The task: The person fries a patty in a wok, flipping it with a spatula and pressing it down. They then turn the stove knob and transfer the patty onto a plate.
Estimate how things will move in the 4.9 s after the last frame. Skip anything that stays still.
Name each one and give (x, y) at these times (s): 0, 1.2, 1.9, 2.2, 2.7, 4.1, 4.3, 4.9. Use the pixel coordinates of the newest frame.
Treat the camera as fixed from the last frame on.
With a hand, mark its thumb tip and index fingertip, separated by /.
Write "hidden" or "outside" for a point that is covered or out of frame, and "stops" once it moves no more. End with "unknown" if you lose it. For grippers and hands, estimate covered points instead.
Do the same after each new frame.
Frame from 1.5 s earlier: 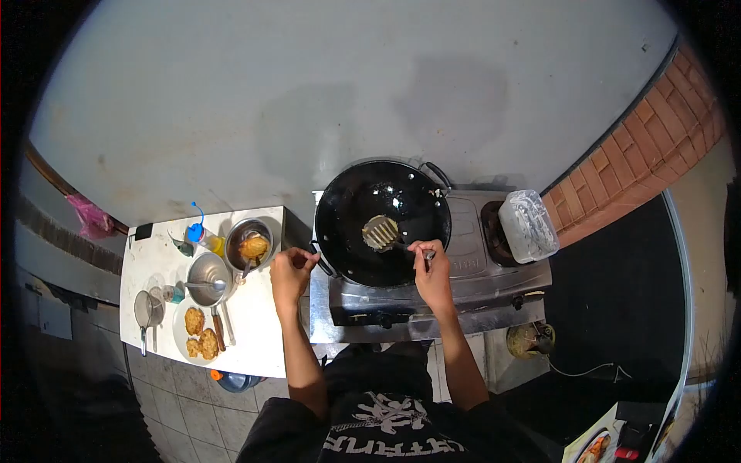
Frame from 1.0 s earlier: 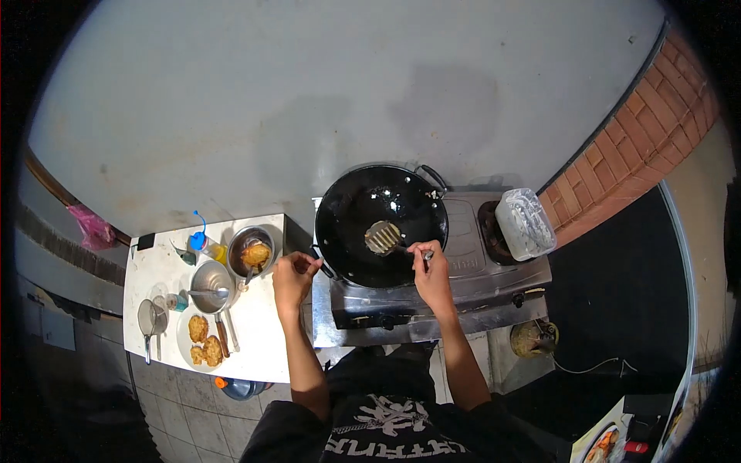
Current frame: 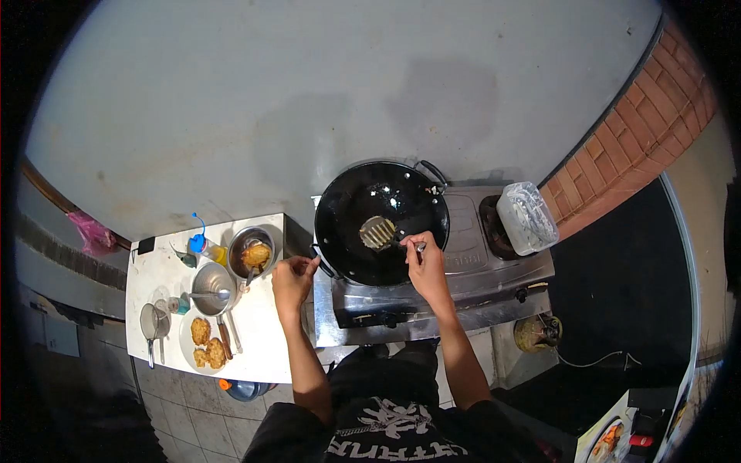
black slotted spatula: (395, 240) (408, 238) (413, 235) (409, 247) (400, 243) (404, 236) (409, 233) (431, 226)
left hand: (318, 260)/(308, 264) (318, 265)/(309, 271) (320, 264)/(311, 268) (321, 264)/(313, 270) (309, 259)/(304, 258) (330, 293)/(323, 291) (333, 312)/(328, 309) (318, 271)/(309, 276)
right hand: (409, 242)/(410, 243) (426, 235)/(425, 235) (435, 226)/(433, 229) (430, 238)/(429, 242) (419, 247)/(421, 247) (415, 229)/(423, 241) (419, 227)/(425, 237) (439, 219)/(443, 221)

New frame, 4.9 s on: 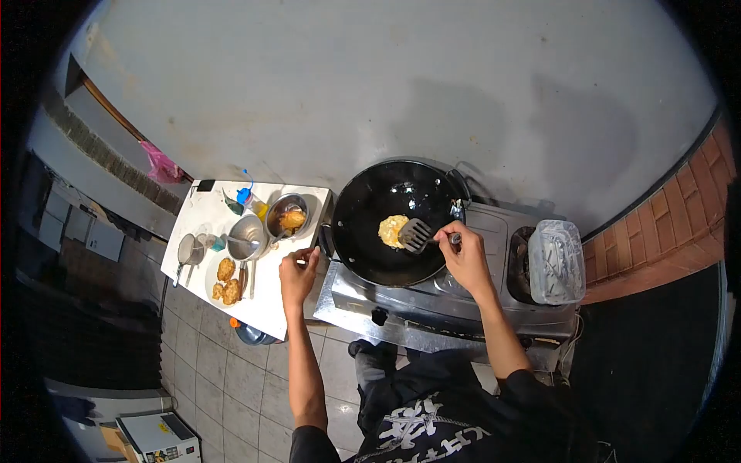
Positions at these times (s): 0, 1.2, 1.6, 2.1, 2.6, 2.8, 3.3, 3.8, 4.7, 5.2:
black slotted spatula: (430, 238) (421, 231) (426, 227) (425, 228) (424, 231) (427, 230) (422, 228) (411, 233) (399, 233) (388, 220)
round golden patty: (395, 230) (393, 233) (393, 233) (393, 233) (393, 233) (393, 233) (393, 233) (376, 226) (371, 223) (383, 228)
left hand: (317, 248)/(311, 250) (322, 240)/(314, 242) (295, 244)/(290, 241) (159, 294)/(170, 277) (269, 255)/(272, 240) (288, 240)/(282, 227) (325, 244)/(316, 234) (321, 240)/(313, 235) (289, 235)/(282, 229) (281, 236)/(275, 230)
right hand: (439, 233)/(444, 236) (432, 228)/(436, 231) (428, 218)/(436, 215) (430, 219)/(439, 217) (428, 222)/(437, 221) (430, 223)/(438, 222) (426, 207)/(432, 206) (429, 210)/(431, 215) (417, 218)/(418, 222) (383, 219)/(390, 217)

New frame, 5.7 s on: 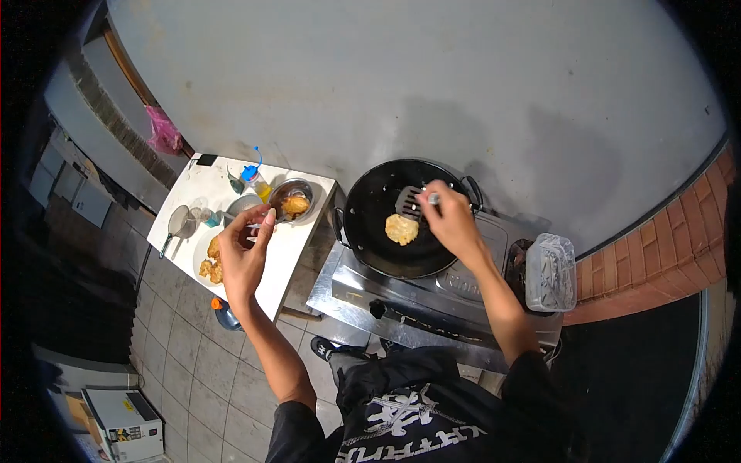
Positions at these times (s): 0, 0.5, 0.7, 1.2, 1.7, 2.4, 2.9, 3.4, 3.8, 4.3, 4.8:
black slotted spatula: (418, 201) (428, 237) (429, 238) (435, 230) (428, 233) (428, 234) (430, 231) (425, 236) (428, 238) (428, 231) (401, 236)
round golden patty: (402, 229) (409, 229) (410, 227) (413, 229) (407, 228) (407, 229) (410, 226) (402, 228) (407, 230) (408, 220) (383, 220)
left hand: (274, 214)/(269, 206) (323, 219)/(314, 215) (329, 224)/(319, 220) (335, 225)/(326, 226) (338, 226)/(328, 226) (335, 226)/(327, 226) (319, 231)/(311, 231) (313, 251)/(308, 251) (323, 254)/(317, 252) (344, 234)/(335, 239) (328, 229)/(323, 235)
right hand: (420, 199)/(428, 198) (442, 231)/(443, 234) (443, 232)/(446, 236) (446, 225)/(449, 228) (443, 224)/(444, 231) (441, 226)/(445, 230) (444, 222)/(446, 227) (444, 227)/(445, 231) (445, 227)/(447, 231) (443, 226)/(445, 230) (427, 229)/(426, 236)

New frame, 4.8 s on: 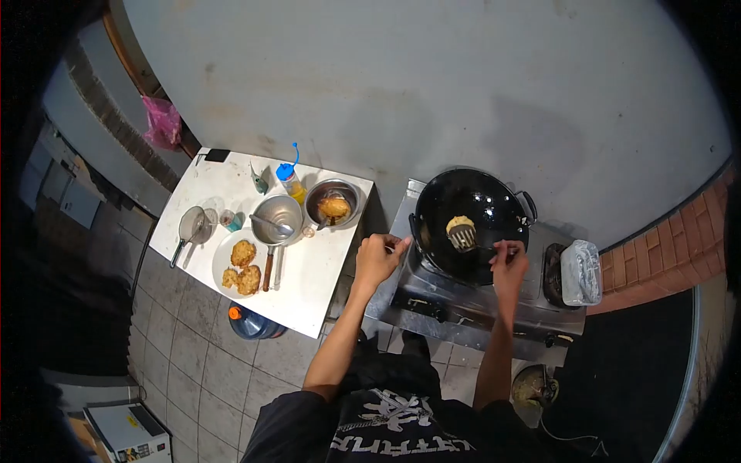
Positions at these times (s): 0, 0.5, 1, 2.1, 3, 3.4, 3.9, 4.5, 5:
black slotted spatula: (478, 245) (483, 251) (478, 245) (488, 246) (497, 246) (488, 241) (486, 248) (509, 245) (489, 249)
round golden patty: (461, 230) (467, 235) (465, 227) (466, 236) (471, 233) (470, 229) (468, 237) (482, 239) (472, 235)
left hand: (409, 240)/(397, 244) (367, 245)/(366, 245) (372, 246)/(371, 244) (385, 237)/(385, 237) (413, 224)/(403, 224) stops
right hand: (504, 240)/(501, 246) (508, 245)/(506, 251) (498, 245)/(496, 251) (515, 249)/(512, 253) (517, 246)/(512, 248) (507, 246)/(502, 247) (506, 248)/(503, 251) (525, 250)/(521, 250) (507, 251)/(503, 253)

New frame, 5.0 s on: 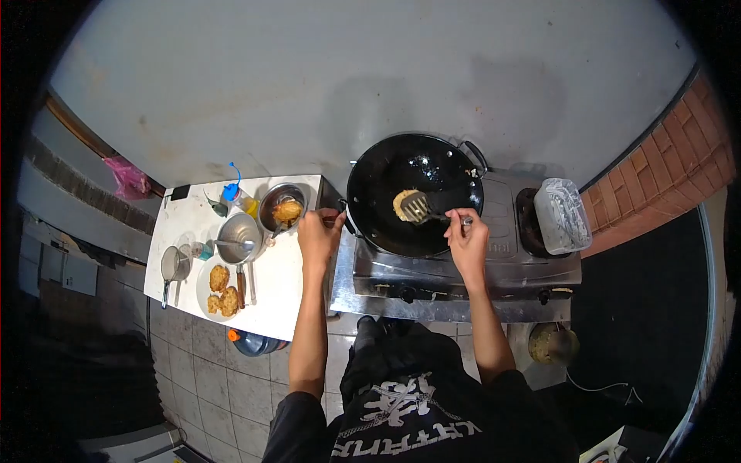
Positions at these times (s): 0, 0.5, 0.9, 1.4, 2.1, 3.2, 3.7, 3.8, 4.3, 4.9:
black slotted spatula: (433, 215) (437, 207) (454, 205) (429, 211) (427, 212) (437, 211) (445, 208) (441, 209) (428, 211) (431, 213)
right hand: (453, 213)/(452, 216) (450, 207)/(451, 209) (471, 208)/(468, 208) (444, 209)/(444, 212) (442, 207)/(444, 211) (453, 202)/(455, 205) (464, 202)/(462, 207) (458, 203)/(457, 207) (443, 208)/(445, 211) (445, 207)/(447, 210)

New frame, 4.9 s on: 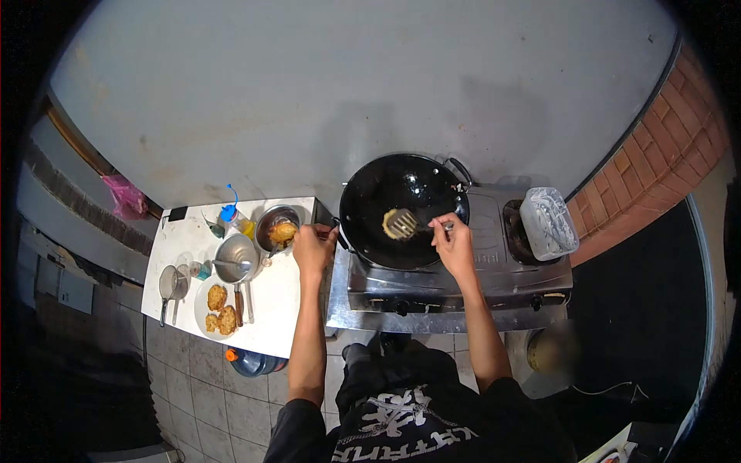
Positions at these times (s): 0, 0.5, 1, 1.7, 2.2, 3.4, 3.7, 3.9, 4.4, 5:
black slotted spatula: (419, 227) (422, 221) (424, 227) (419, 221) (425, 225) (437, 207) (426, 217) stops
round golden patty: (398, 223) (404, 215) (405, 227) (400, 214) (406, 223) (404, 221) (379, 221) (389, 218) stops
right hand: (432, 220)/(434, 223) (430, 219)/(433, 223) (436, 216)/(437, 222) (429, 217)/(431, 222) (433, 219)/(434, 223) (437, 193)/(444, 193) (438, 194)/(441, 200) (440, 194)/(444, 202) (440, 199)/(443, 206) (436, 208)/(440, 211)

